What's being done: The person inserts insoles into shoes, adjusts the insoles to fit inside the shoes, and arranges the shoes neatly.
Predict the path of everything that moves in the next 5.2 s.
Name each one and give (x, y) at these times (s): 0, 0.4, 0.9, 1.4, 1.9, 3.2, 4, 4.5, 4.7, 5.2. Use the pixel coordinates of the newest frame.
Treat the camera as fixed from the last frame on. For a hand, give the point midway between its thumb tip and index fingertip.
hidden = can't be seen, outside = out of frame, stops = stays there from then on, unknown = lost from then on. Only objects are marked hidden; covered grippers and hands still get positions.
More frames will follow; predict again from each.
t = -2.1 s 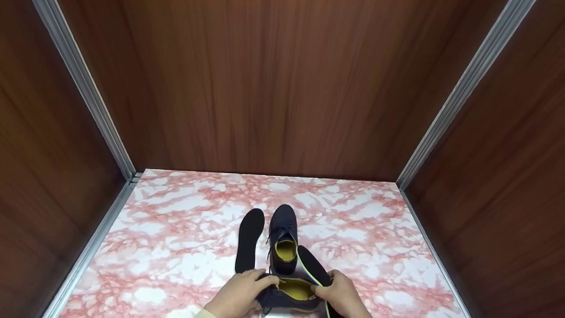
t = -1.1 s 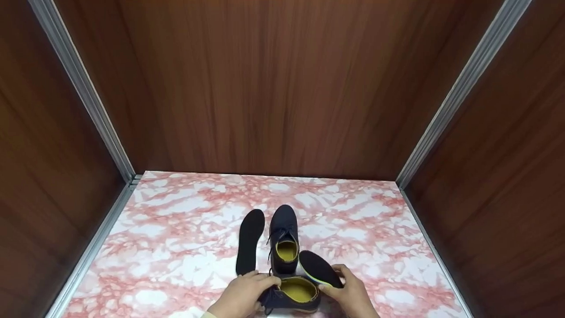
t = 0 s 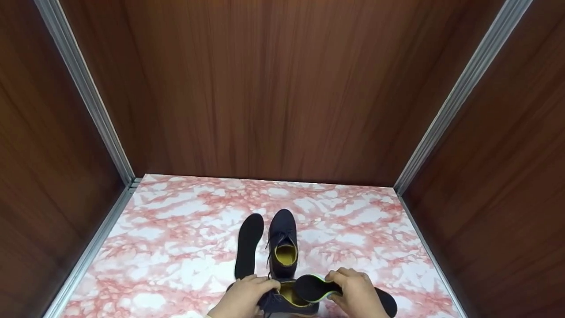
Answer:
black insole with green edge: (334, 290) (330, 292) (325, 291) (320, 293) (320, 293) (316, 293) stops
right hand: (331, 286) (326, 288) (321, 287) (315, 290) (317, 289) (311, 288) (317, 290) (314, 289) stops

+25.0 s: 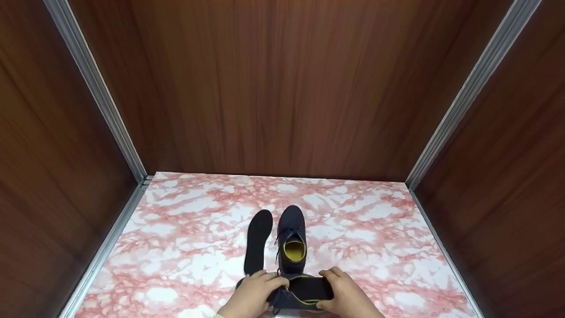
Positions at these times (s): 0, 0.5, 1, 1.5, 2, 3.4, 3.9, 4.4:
black insole with green edge: (313, 289) (312, 289) (308, 287) (310, 289) (311, 289) (309, 286) (306, 278) (302, 276)
navy shoe with yellow lining: (285, 299) (284, 298) (285, 298) (285, 299) (285, 299) (285, 298) (283, 290) (283, 287)
left hand: (286, 292) (286, 292) (286, 292) (285, 292) (286, 292) (287, 292) (283, 282) (282, 277)
right hand: (321, 287) (322, 288) (317, 285) (320, 289) (322, 288) (319, 282) (315, 273) (309, 270)

